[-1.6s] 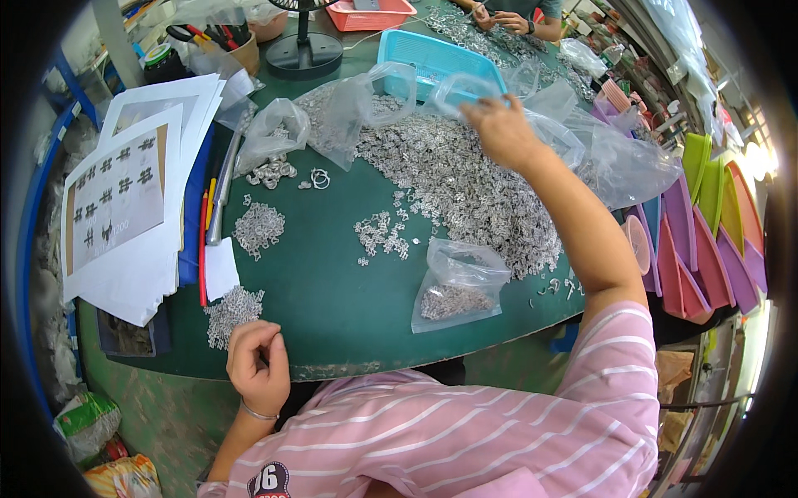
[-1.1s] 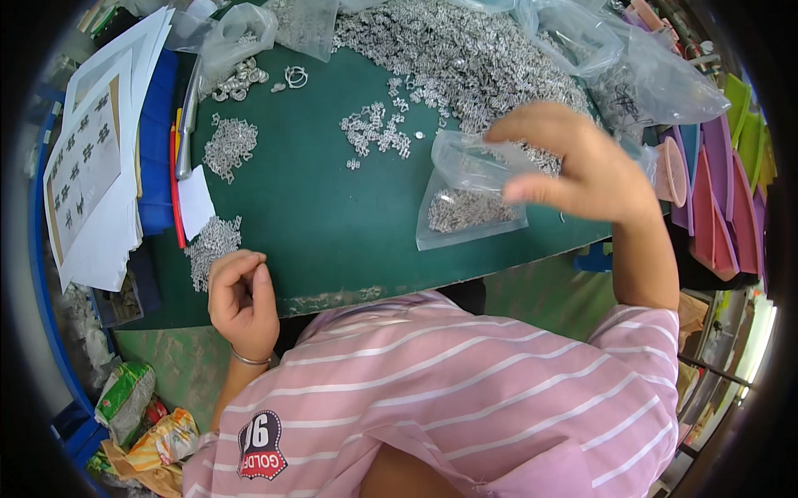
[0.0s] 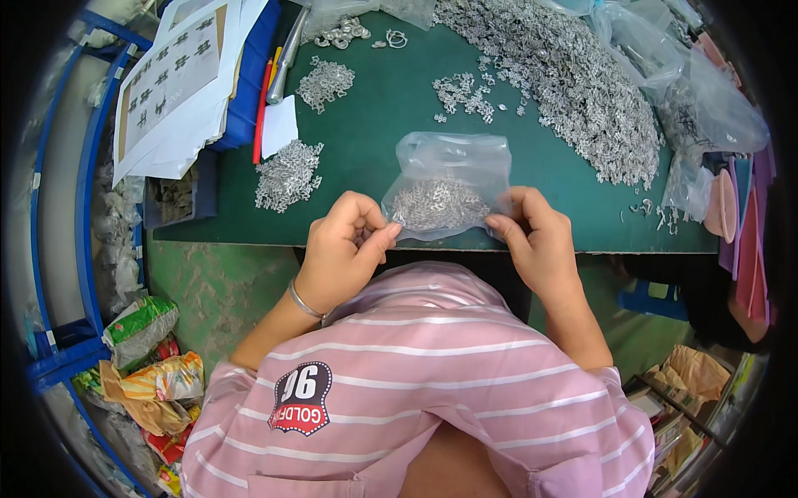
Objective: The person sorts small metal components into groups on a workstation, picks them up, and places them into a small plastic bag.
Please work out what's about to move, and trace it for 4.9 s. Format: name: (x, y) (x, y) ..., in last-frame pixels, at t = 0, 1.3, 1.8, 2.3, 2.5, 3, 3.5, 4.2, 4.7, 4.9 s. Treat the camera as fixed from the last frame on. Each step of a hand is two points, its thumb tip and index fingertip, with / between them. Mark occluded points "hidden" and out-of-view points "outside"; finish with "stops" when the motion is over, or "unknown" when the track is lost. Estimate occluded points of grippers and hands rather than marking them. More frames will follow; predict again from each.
small clear plastic bag: (448, 187) (432, 201) (441, 189) (451, 145) (449, 142) (454, 100) (496, 195) (479, 285) (491, 277) (496, 277)
batch of silver metal components: (438, 203) (427, 213) (427, 210) (449, 154) stops
small cluster of silver metal components: (464, 95) (515, 57) hidden hidden hidden hidden hidden hidden hidden hidden
left hand: (394, 228)/(379, 227) (362, 225)/(349, 215) (367, 201)/(364, 192) (362, 130)/(369, 121) (357, 118)/(364, 118) (418, 130)/(394, 89) (496, 238)/(483, 135) (439, 293)/(434, 290) (444, 290)/(438, 288) (447, 294)/(443, 286)
right hand: (494, 217)/(504, 200) (520, 79)/(511, 65) (491, 242)/(479, 225) (504, 134)/(501, 132) (489, 140)/(492, 134) (542, 108)/(546, 87) (558, 251)/(556, 248) (498, 202)/(480, 183) (535, 224)/(529, 204) (532, 230)/(529, 211)

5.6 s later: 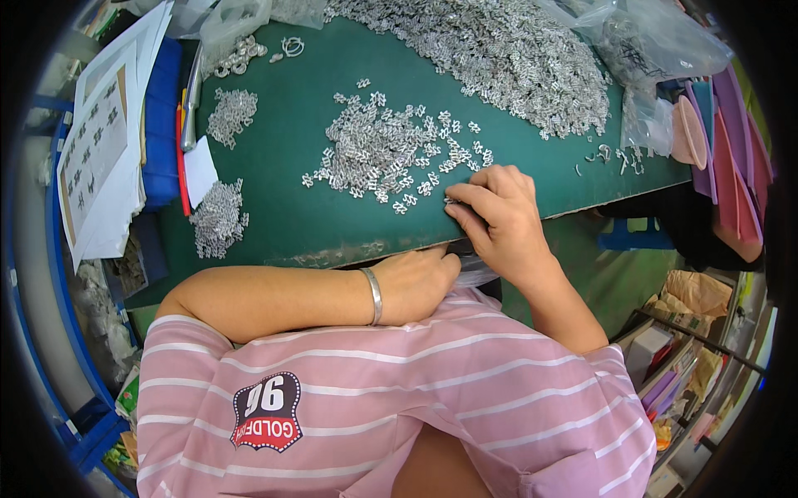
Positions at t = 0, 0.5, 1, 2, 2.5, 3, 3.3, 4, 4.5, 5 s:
small clear plastic bag: (473, 270) (478, 266) (474, 267) (479, 265) (480, 265) (466, 266) (452, 269) (448, 274) (476, 265) (480, 264)
right hand: (461, 206)/(460, 195) (487, 211)/(489, 201) (466, 212)/(468, 202) (485, 209)/(484, 199) (484, 220)/(488, 215) (479, 192)/(489, 186) (460, 209)/(461, 205) (448, 224)/(452, 215) (501, 193)/(495, 177) (492, 195)/(495, 184)

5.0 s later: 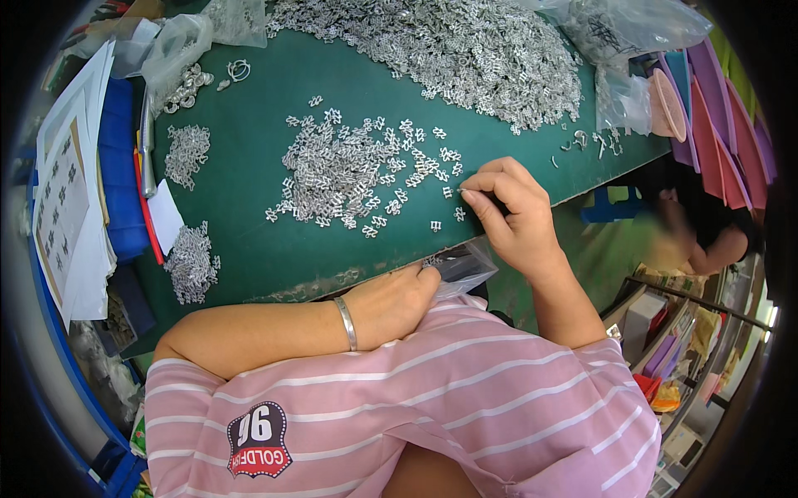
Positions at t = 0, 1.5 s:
right hand: (466, 202)/(468, 191) (479, 186)/(474, 183)

